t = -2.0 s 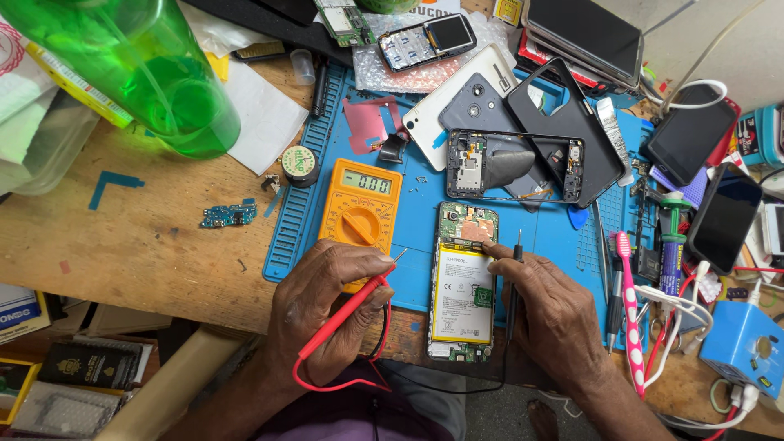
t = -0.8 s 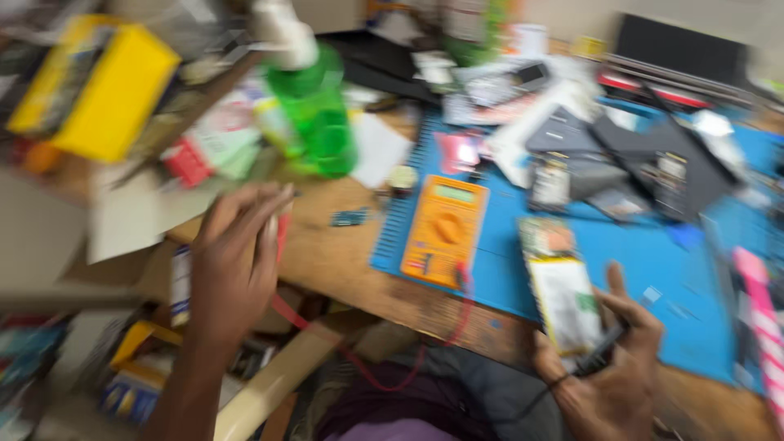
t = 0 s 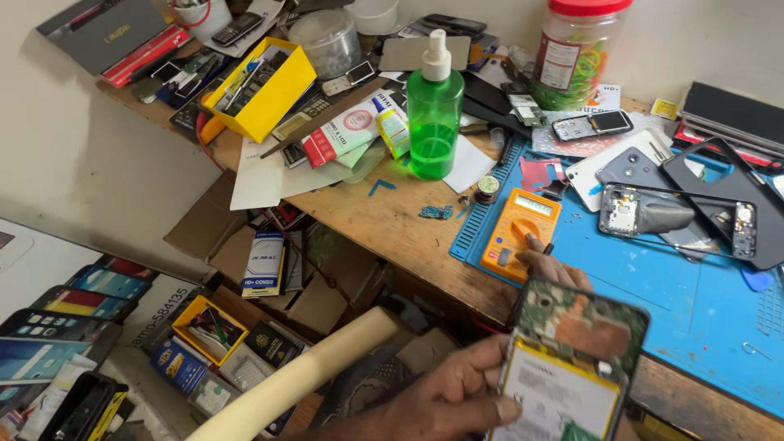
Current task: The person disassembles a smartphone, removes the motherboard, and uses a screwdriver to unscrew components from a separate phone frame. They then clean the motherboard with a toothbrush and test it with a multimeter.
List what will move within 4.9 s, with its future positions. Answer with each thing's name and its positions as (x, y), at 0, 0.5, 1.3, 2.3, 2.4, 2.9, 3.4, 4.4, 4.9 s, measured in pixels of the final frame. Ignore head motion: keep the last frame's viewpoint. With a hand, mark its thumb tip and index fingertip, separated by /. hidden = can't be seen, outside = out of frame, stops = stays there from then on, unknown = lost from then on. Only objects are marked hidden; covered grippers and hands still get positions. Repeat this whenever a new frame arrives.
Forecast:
opened smartphone with exposed battery and motherboard: (564, 386) (639, 435) (635, 333) (652, 344) (652, 345) (651, 339) (645, 337) (654, 318) (652, 311)
orange digital multimeter: (521, 235) (468, 236) (452, 206) stops
black multimeter probe: (543, 257) (474, 301) hidden hidden hidden hidden hidden hidden hidden
left hand: (514, 410)/(548, 356) (557, 437)/(597, 399) (633, 323)/(648, 313) (659, 336)/(655, 331) (659, 337)/(657, 330) (685, 315)/(679, 304) (676, 313)/(680, 309) (643, 283)/(654, 270) (642, 275)/(659, 263)
right hand: (516, 302)/(527, 269) (466, 284)/(468, 271) (733, 355)/(734, 323) (701, 323)/(714, 307) (701, 323)/(710, 305) (698, 318)/(709, 299) (694, 319)/(706, 301) (679, 327)/(706, 294) (665, 306)/(670, 272)

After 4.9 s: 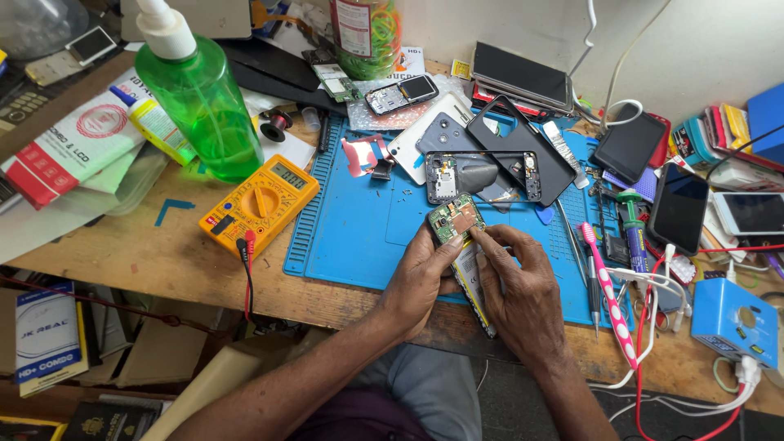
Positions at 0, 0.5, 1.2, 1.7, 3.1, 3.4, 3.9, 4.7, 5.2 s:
left hand: (456, 235)/(468, 218) (453, 237)/(467, 221) (441, 229)/(453, 215) (441, 229)/(452, 216) (449, 242)/(450, 233) (451, 244)/(447, 243) (451, 246)/(451, 240) (441, 225)/(451, 226) (442, 225)/(454, 232)
right hand: (479, 258)/(476, 227) (482, 259)/(476, 230) (482, 294)/(493, 233) (474, 220)/(470, 211) (458, 237)/(458, 221) (460, 239)/(457, 224) (459, 242)/(458, 226) (474, 240)/(465, 221) (472, 249)/(459, 231)

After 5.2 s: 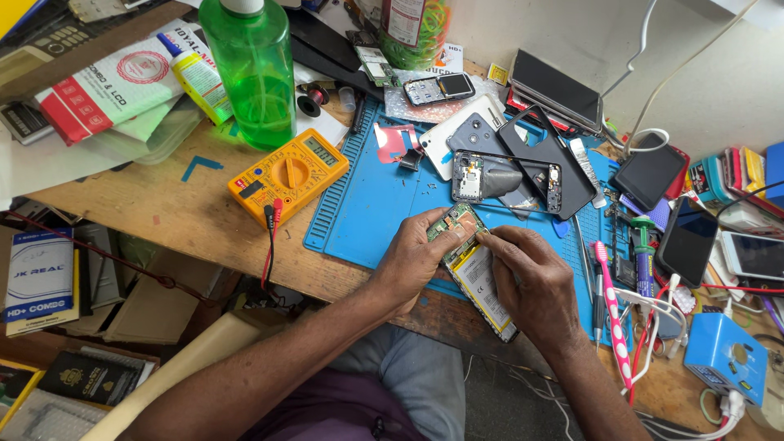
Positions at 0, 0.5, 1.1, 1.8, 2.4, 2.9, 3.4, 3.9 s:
opened smartphone with exposed battery and motherboard: (479, 269) (483, 278) (483, 279) (477, 252) (467, 279) (466, 285) stops
left hand: (467, 225)/(475, 235) (471, 233)/(482, 232) (470, 231)/(480, 231) (431, 219)/(444, 204) (492, 255)/(492, 255) (491, 261)/(472, 267) (490, 262)/(475, 269) (489, 263)/(483, 266)
right hand: (492, 254)/(483, 233) (497, 239)/(493, 226) (483, 237)/(478, 228) (552, 228)/(557, 193) (519, 263)/(515, 228) (511, 239)/(505, 222) stops

